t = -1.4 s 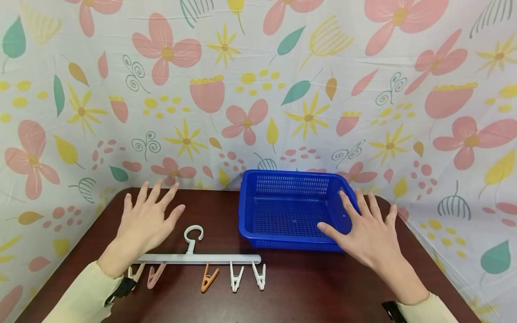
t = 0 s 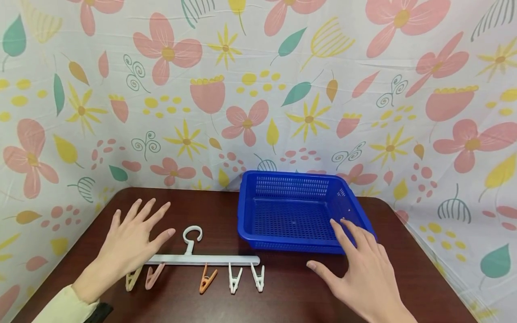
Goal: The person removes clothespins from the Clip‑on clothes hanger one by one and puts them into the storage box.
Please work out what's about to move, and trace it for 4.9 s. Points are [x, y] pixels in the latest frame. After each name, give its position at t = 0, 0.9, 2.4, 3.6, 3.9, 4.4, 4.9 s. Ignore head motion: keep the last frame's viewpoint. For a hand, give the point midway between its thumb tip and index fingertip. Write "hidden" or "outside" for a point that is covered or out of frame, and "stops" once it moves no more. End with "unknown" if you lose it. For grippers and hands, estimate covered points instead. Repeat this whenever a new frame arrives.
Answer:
left hand: [182, 216] [177, 245] [183, 261] [181, 264] [181, 266] [181, 265] [180, 260]
right hand: [327, 242] [300, 273] [273, 278] [269, 284] [270, 285] [271, 284] [269, 278]

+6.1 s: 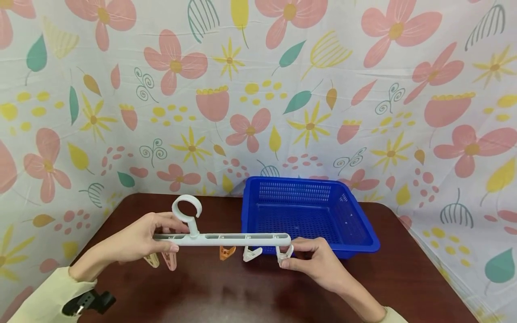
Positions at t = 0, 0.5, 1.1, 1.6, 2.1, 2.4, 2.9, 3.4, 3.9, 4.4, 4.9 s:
white clip-on clothes hanger: [195, 240] [199, 239] [202, 237] [205, 235] [206, 237] [205, 238] [205, 237] [204, 239] [202, 243] [203, 244] [206, 240]
white clothespin: [284, 256] [289, 252] [294, 251] [297, 249] [297, 250] [299, 250] [300, 248] [301, 255] [299, 254] [299, 259] [309, 250]
white clothespin: [251, 255] [255, 254] [259, 251] [262, 251] [263, 253] [263, 253] [264, 251] [266, 258] [261, 258] [266, 265] [268, 256]
left hand: [193, 242] [196, 248] [199, 240] [204, 238] [203, 239] [203, 240] [203, 239] [202, 241] [199, 243] [201, 246] [204, 245]
right hand: [290, 260] [294, 257] [299, 255] [302, 252] [299, 254] [300, 253] [301, 250] [303, 256] [299, 259] [303, 260] [304, 252]

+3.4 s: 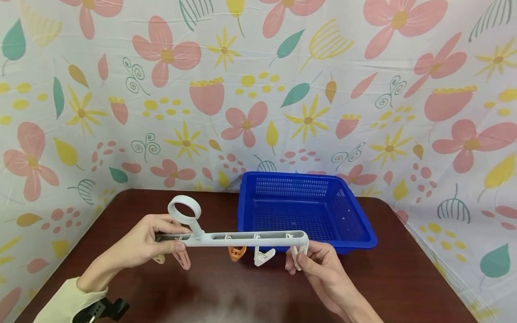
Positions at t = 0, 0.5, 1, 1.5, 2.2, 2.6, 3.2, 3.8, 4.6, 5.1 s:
white clip-on clothes hanger: [199, 239] [197, 242] [198, 244] [201, 240] [195, 250] [190, 253] [188, 248] [190, 245] [188, 245] [195, 248]
white clothespin: [263, 257] [258, 258] [263, 265] [265, 256] [260, 264] [256, 273] [252, 262] [253, 259] [251, 257] [261, 260]
left hand: [197, 241] [193, 243] [196, 246] [199, 244] [194, 253] [190, 255] [186, 250] [186, 248] [185, 248] [193, 253]
right hand: [301, 256] [297, 258] [301, 261] [302, 252] [297, 255] [294, 268] [294, 263] [291, 255] [291, 255] [300, 255]

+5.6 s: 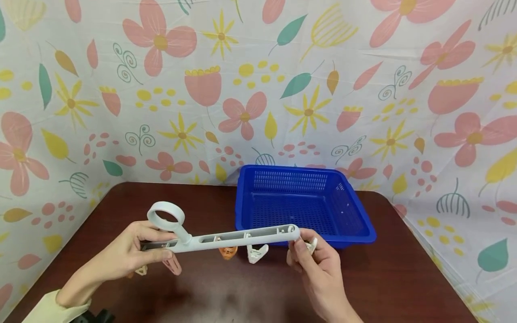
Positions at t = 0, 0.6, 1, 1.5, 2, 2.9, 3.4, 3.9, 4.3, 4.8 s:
white clip-on clothes hanger: [187, 243] [183, 241] [184, 241] [180, 235] [179, 229] [182, 223] [184, 223] [185, 224] [183, 225] [187, 227]
white clothespin: [309, 248] [298, 244] [305, 245] [301, 241] [305, 225] [299, 200] [295, 198] [287, 198] [283, 201] [274, 221]
white clothespin: [256, 255] [250, 251] [252, 250] [248, 240] [246, 232] [249, 228] [248, 228] [250, 229] [248, 230] [250, 234]
left hand: [185, 248] [181, 246] [182, 245] [178, 240] [176, 235] [179, 230] [179, 231] [181, 231] stops
right hand: [300, 242] [300, 244] [308, 245] [311, 240] [315, 223] [309, 200] [304, 198] [296, 199] [292, 200] [300, 205]

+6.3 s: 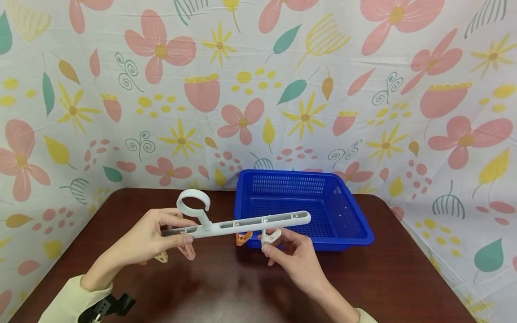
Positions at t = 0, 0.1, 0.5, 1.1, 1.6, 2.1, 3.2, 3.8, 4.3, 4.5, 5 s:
white clip-on clothes hanger: [208, 230] [208, 230] [207, 234] [213, 237] [212, 238] [209, 239] [206, 236] [212, 237] [202, 241] [200, 240] [197, 235]
white clothespin: [270, 238] [271, 238] [278, 242] [282, 245] [285, 246] [284, 247] [280, 244] [287, 243] [283, 244] stops
left hand: [204, 234] [204, 234] [204, 238] [209, 242] [210, 243] [207, 244] [203, 241] [210, 243] [200, 246] [198, 245] [194, 241]
right hand: [271, 242] [273, 243] [279, 244] [283, 250] [285, 249] [285, 253] [280, 249] [290, 247] unknown

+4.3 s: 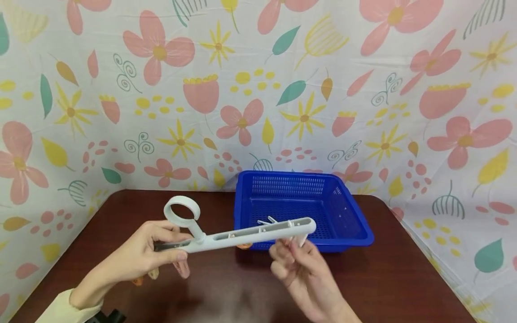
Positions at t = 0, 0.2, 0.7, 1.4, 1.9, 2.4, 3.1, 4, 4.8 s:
white clip-on clothes hanger: [201, 242] [199, 241] [196, 237] [192, 232] [191, 231] [190, 228] [188, 227] [192, 230] [198, 230]
white clothespin: [283, 245] [281, 245] [282, 243] [287, 238] [292, 231] [300, 217] [295, 202] [292, 202] hidden
left hand: [200, 247] [197, 247] [193, 243] [189, 238] [189, 236] [187, 234] [185, 233] [189, 234] [196, 236]

